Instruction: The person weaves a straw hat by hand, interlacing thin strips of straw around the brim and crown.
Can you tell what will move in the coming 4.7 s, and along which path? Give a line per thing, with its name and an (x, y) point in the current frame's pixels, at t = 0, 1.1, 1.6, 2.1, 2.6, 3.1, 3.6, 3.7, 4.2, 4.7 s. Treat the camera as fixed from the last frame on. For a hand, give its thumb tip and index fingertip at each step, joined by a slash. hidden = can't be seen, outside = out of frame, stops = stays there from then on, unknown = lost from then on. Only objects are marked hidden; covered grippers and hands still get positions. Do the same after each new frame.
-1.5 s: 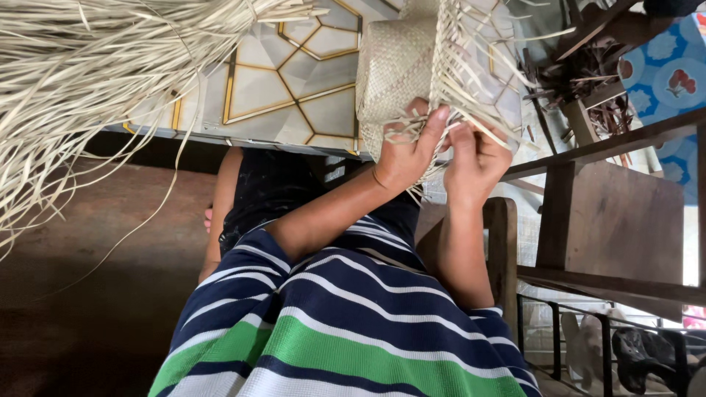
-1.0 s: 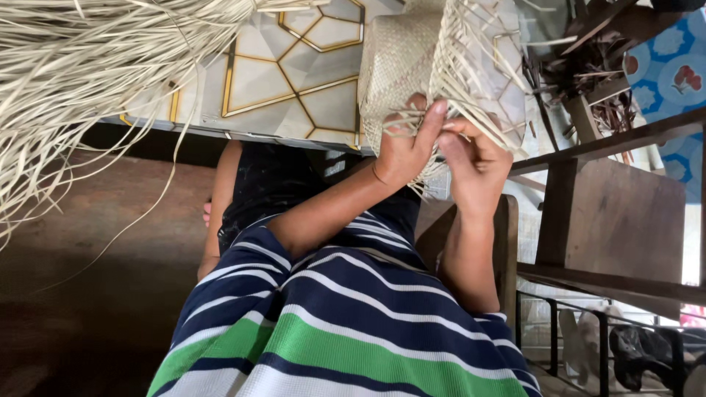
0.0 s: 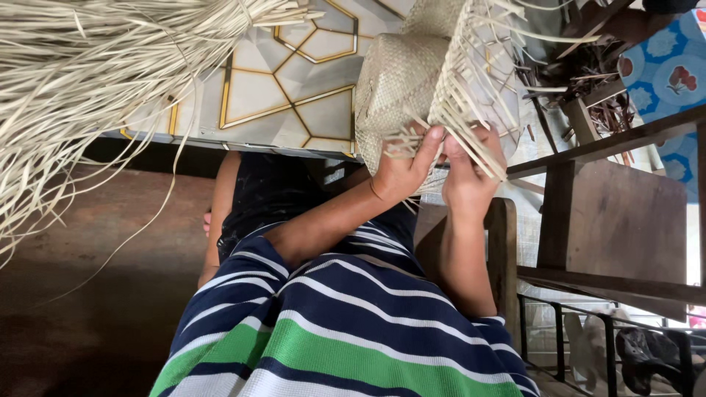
woven straw hat: (417, 82) (394, 64) (404, 72) (405, 72) (412, 75) (410, 76) (411, 76) (413, 77) (410, 76) (416, 76)
left hand: (439, 130)/(441, 144) (410, 84)/(421, 82) (430, 102)/(426, 120) (444, 116)/(440, 107) (437, 101)/(438, 107) (446, 100)/(452, 100) (442, 102)/(447, 102) (444, 103)/(448, 101) (445, 109)/(447, 109) (456, 110)/(460, 114)
right hand: (452, 133)/(457, 141) (432, 144)/(442, 126) (437, 137)/(442, 136) (441, 144)/(448, 137) (437, 152)/(448, 146) (453, 129)/(452, 136) (448, 142)/(448, 140) (439, 147)/(452, 140) (448, 124)/(462, 124) (463, 132)/(458, 135)

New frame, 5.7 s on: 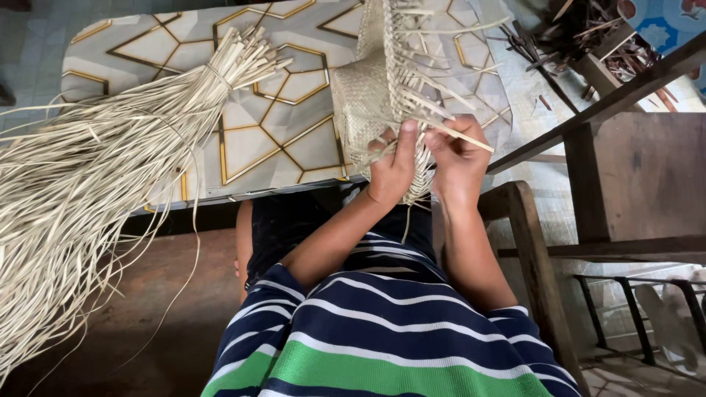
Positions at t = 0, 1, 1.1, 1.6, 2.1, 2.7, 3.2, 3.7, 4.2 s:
woven straw hat: (379, 95) (387, 99) (384, 98) (361, 96) (318, 106) (321, 107) (325, 108) (328, 109) (336, 114)
left hand: (412, 124)/(419, 142) (418, 134)/(418, 160) (419, 135)/(417, 162) (383, 118)/(385, 130) (369, 108)/(373, 111) (376, 119)/(381, 136) (381, 124)/(388, 143) (382, 128)/(386, 148) (378, 148)/(373, 145)
right hand: (424, 132)/(435, 131) (427, 144)/(434, 144) (431, 135)/(436, 136) (392, 145)/(397, 146) (390, 139)/(385, 136) (385, 142)/(399, 130) (404, 135)/(405, 137) (398, 150)/(402, 148) (389, 149)/(397, 146)

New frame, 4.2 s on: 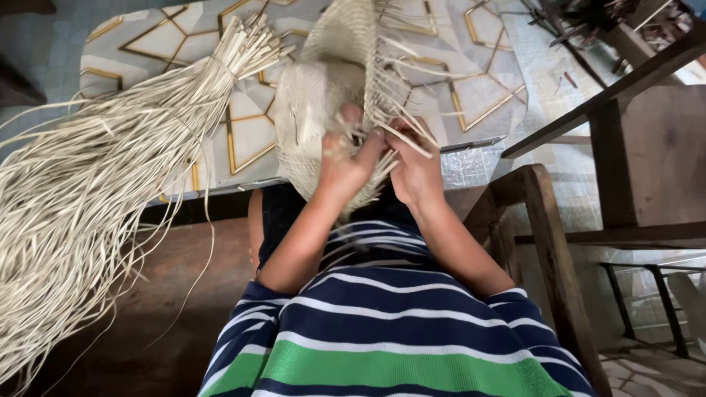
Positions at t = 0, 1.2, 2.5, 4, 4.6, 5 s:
woven straw hat: (331, 97) (296, 82) (324, 83) (350, 83) stops
left hand: (374, 130)/(370, 127) (336, 107)/(324, 95) (340, 118)/(368, 137) (387, 127)/(406, 148) (392, 132)/(407, 149) (391, 135)/(406, 146)
right hand: (387, 132)/(395, 128) (364, 138)/(367, 121) (371, 126)/(382, 120) (404, 120)/(421, 113) (405, 129)/(410, 130) (401, 133)/(415, 123)

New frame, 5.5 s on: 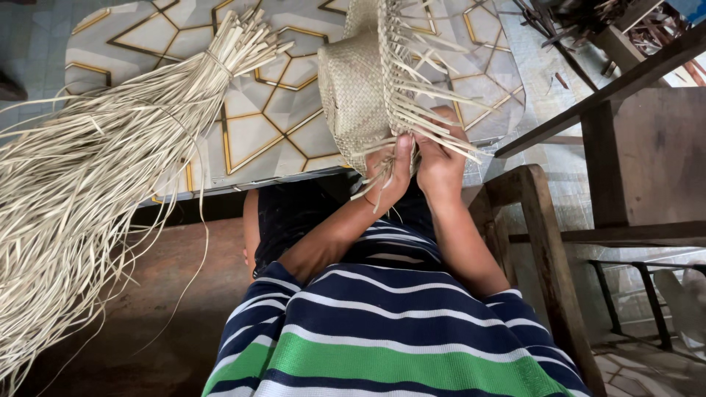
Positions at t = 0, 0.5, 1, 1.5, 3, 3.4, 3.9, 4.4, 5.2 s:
woven straw hat: (366, 82) (362, 79) (351, 86) (347, 84) (355, 87) (361, 82) (351, 77) (295, 76) (327, 82)
left hand: (407, 139)/(418, 151) (387, 111)/(390, 118) (377, 119)/(387, 115) (377, 124)/(394, 134) (411, 133)/(419, 140) (406, 135)/(396, 131) (368, 111)/(376, 116) (384, 121)/(396, 121) (376, 121)/(392, 135)
right hand: (419, 118)/(421, 124) (403, 125)/(405, 130) (399, 139)/(402, 135) (399, 130)/(406, 128) (416, 122)/(429, 122) (424, 121)/(436, 122) (393, 141)/(389, 129) (392, 132)/(390, 129) (402, 125)/(410, 116)

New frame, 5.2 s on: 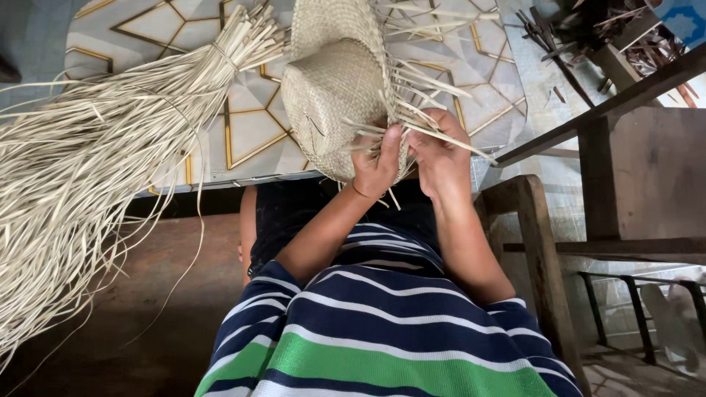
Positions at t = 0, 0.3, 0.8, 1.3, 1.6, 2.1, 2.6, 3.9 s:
woven straw hat: (338, 84) (333, 84) (341, 88) (350, 88) (351, 91) (353, 93) (340, 95) (378, 78)
left hand: (384, 125)/(400, 140) (397, 123)/(402, 132) (400, 126)/(408, 135) (409, 130)/(414, 139) (413, 134)/(413, 141) (417, 138)/(416, 141) (407, 142)/(392, 119) (387, 110)/(400, 115)
right hand: (409, 130)/(417, 122) (405, 141)/(414, 130) (418, 128)/(422, 128) (418, 132)/(424, 134) (419, 129)/(424, 128) (422, 135)/(431, 133) (401, 133)/(404, 123) (419, 138)/(419, 127)

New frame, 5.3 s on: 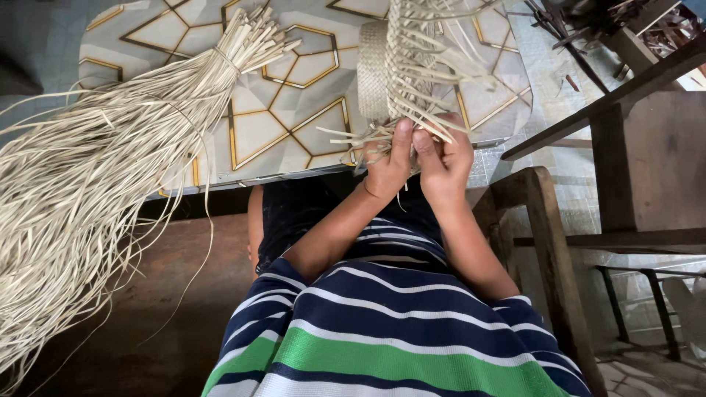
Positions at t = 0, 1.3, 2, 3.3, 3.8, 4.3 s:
woven straw hat: (395, 73) (398, 77) (383, 81) (386, 79) (387, 81) (397, 80)
left hand: (417, 129)/(418, 113) (416, 128)/(424, 132) (390, 121)/(396, 112) (396, 124)/(404, 124) (415, 121)/(414, 146) (415, 124)/(419, 146)

